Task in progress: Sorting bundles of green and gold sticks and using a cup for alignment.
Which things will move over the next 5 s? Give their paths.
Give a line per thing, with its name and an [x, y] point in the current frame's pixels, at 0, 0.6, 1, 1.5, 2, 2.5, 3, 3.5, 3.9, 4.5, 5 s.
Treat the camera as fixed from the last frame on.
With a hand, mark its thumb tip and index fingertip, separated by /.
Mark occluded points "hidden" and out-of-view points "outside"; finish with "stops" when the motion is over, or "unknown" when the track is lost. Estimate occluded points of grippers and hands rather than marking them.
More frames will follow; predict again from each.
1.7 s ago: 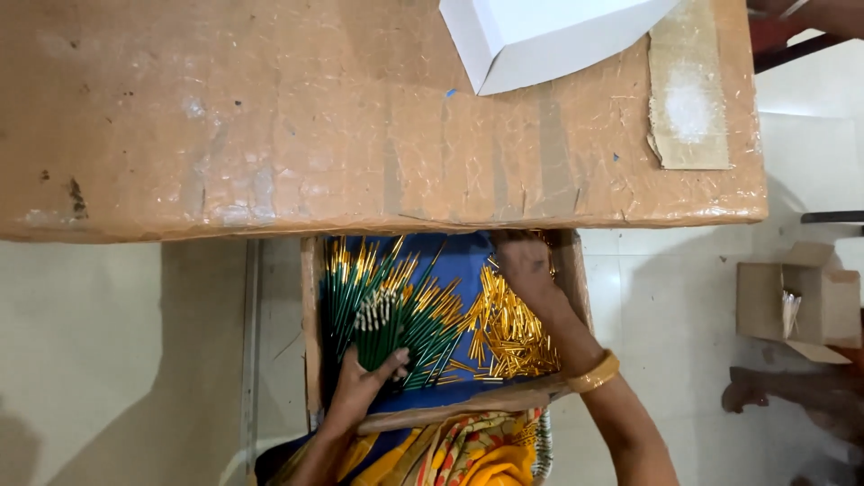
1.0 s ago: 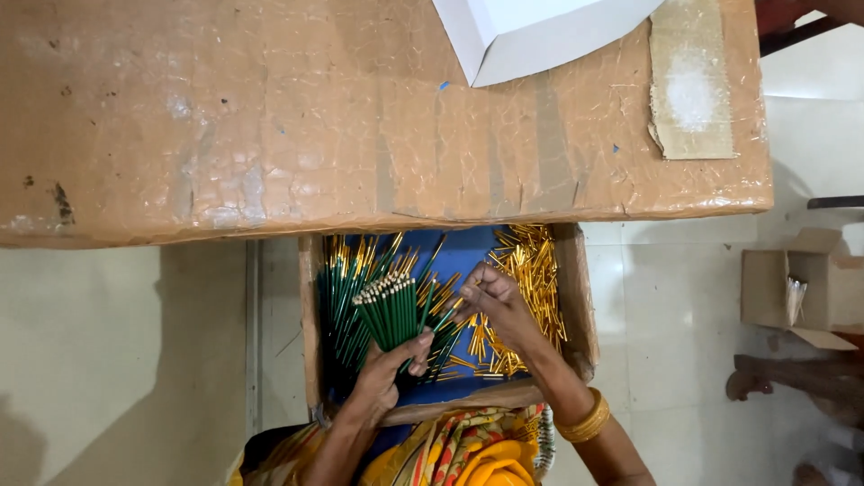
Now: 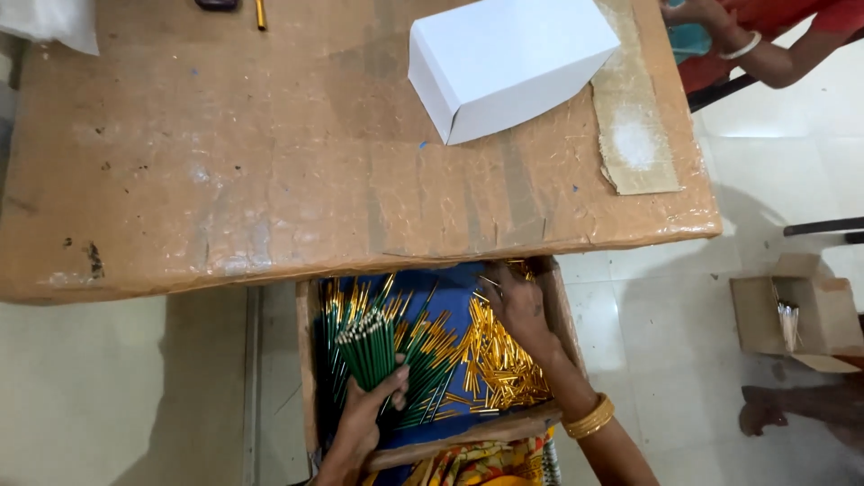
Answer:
bundle of green sticks: [369, 351] [390, 347] [395, 384] [370, 358] [393, 360] [376, 367] [383, 351] [374, 381] [354, 361] [402, 384] [365, 360]
left hand: [404, 371]/[403, 360] [425, 370]/[424, 362] [404, 396]/[391, 378] [403, 377]/[402, 372] [422, 376]/[420, 371] [404, 382]/[403, 374] [419, 371]/[420, 368] [393, 392]/[386, 386] [393, 374]/[395, 365] [406, 398]/[398, 382] [399, 378]/[400, 362]
right hand: [482, 283]/[486, 274] [460, 316]/[460, 319] [478, 294]/[471, 292] [480, 285]/[482, 285] [451, 322]/[453, 325] [480, 290]/[479, 285] [453, 316]/[453, 321] [487, 291]/[493, 295] [449, 300]/[447, 301] [445, 324]/[446, 327] [478, 282]/[472, 278]

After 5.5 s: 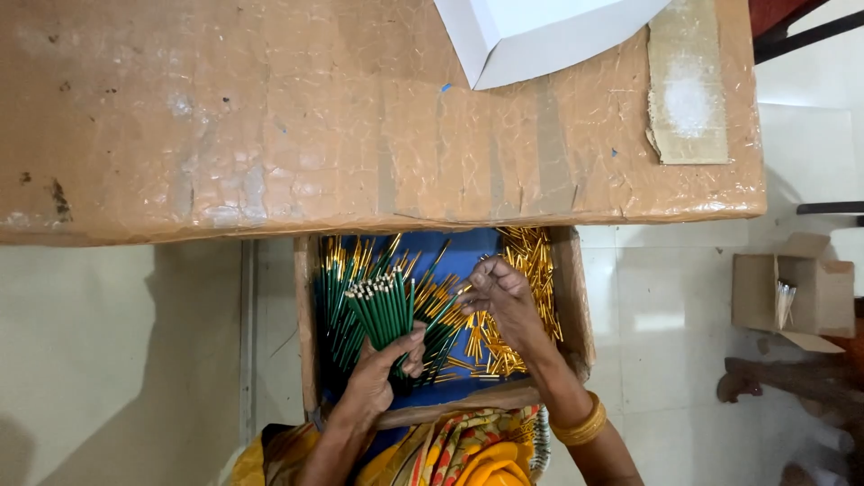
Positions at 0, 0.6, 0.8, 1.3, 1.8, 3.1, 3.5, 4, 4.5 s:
bundle of green sticks: [383, 312] [392, 342] [376, 333] [389, 313] [397, 320] [382, 324] [407, 376] [362, 341] [344, 333]
left hand: [419, 336]/[422, 328] [405, 354]/[394, 340] [399, 350]/[396, 348] [424, 336]/[428, 328] [430, 344]/[430, 333] [418, 344]/[420, 342] [393, 384]/[392, 357] [386, 352]/[381, 360] [379, 348]/[382, 349]
right hand: [480, 274]/[475, 277] [496, 256]/[499, 262] [505, 246]/[501, 239] [471, 277]/[470, 279] [467, 291]/[468, 296] [472, 285]/[470, 290] [443, 317]/[443, 317] [423, 302]/[399, 295] [421, 284]/[421, 279]

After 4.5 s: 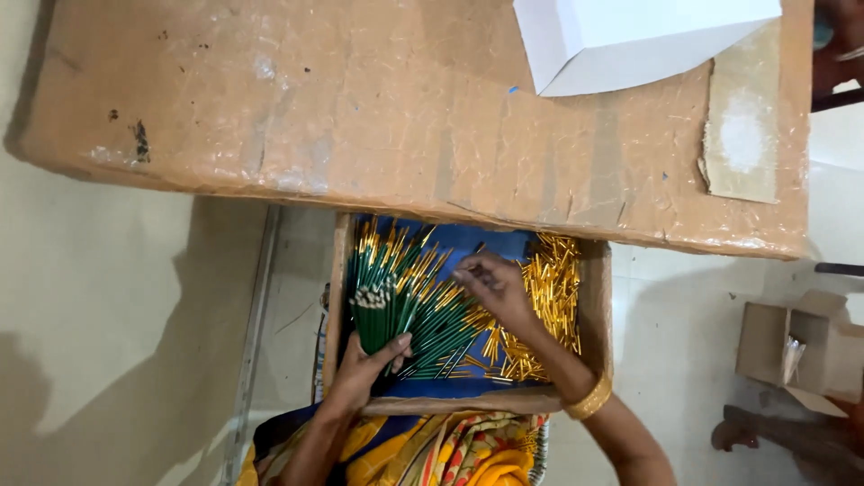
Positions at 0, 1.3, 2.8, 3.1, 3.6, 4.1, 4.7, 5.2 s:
bundle of green sticks: [374, 317] [431, 321] [409, 329] [410, 304] [446, 335] [402, 313] [420, 320] [391, 316]
left hand: [407, 337]/[408, 338] [430, 346]/[425, 324] [426, 344]/[404, 321] [442, 332]/[444, 319] [450, 345]/[445, 335] [431, 335]/[432, 326] [445, 342]/[443, 332] [419, 337]/[419, 331]
right hand: [455, 281]/[455, 276] [519, 275]/[518, 271] [508, 278]/[505, 264] [504, 275]/[502, 273] [480, 295]/[482, 298] [488, 256]/[488, 247] [479, 295]/[475, 303] [497, 254]/[498, 248]

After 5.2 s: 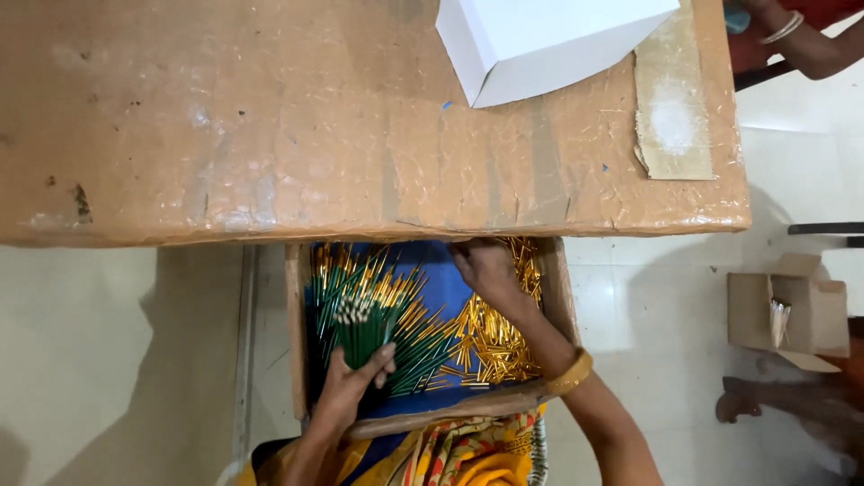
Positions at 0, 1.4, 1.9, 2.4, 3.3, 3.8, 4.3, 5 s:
bundle of green sticks: [360, 333] [365, 344] [388, 314] [420, 348] [396, 320] [397, 328] [376, 348] [391, 322]
left hand: [391, 349]/[391, 344] [386, 357]/[388, 344] [418, 334]/[422, 325] [413, 359]/[415, 334] [428, 342]/[431, 328] [431, 348]/[432, 344] [395, 361]/[395, 351] [423, 341]/[426, 332]
right hand: [460, 257]/[460, 251] [477, 248]/[476, 234] [472, 275]/[468, 277] [450, 295]/[453, 299] [477, 284]/[472, 290] [461, 304]/[462, 310] [481, 259]/[481, 248] [460, 294]/[460, 299]

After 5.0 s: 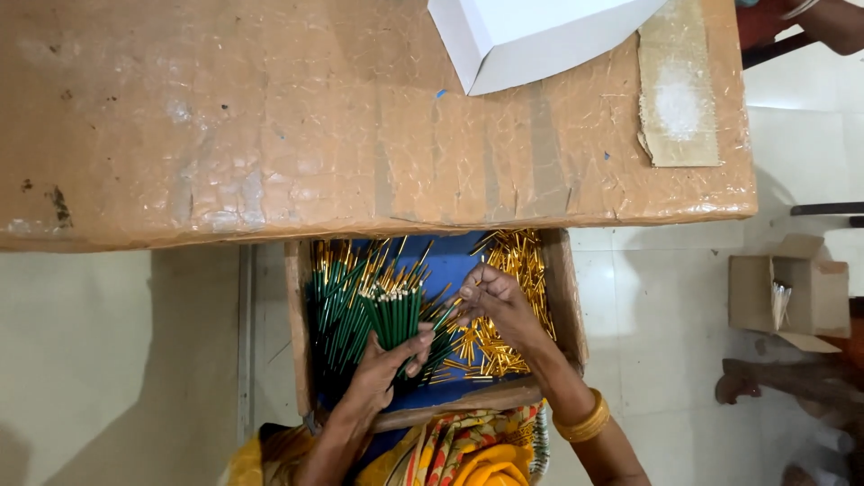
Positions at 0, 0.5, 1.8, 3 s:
bundle of green sticks: [394, 317] [384, 335] [376, 325] [390, 295]
left hand: [427, 336]/[430, 327] [414, 349]/[411, 336] [409, 344]/[412, 332] [417, 322]/[421, 314]
right hand: [464, 288]/[463, 293] [443, 299]/[442, 303] [466, 278]/[464, 284] [472, 273]/[472, 277]

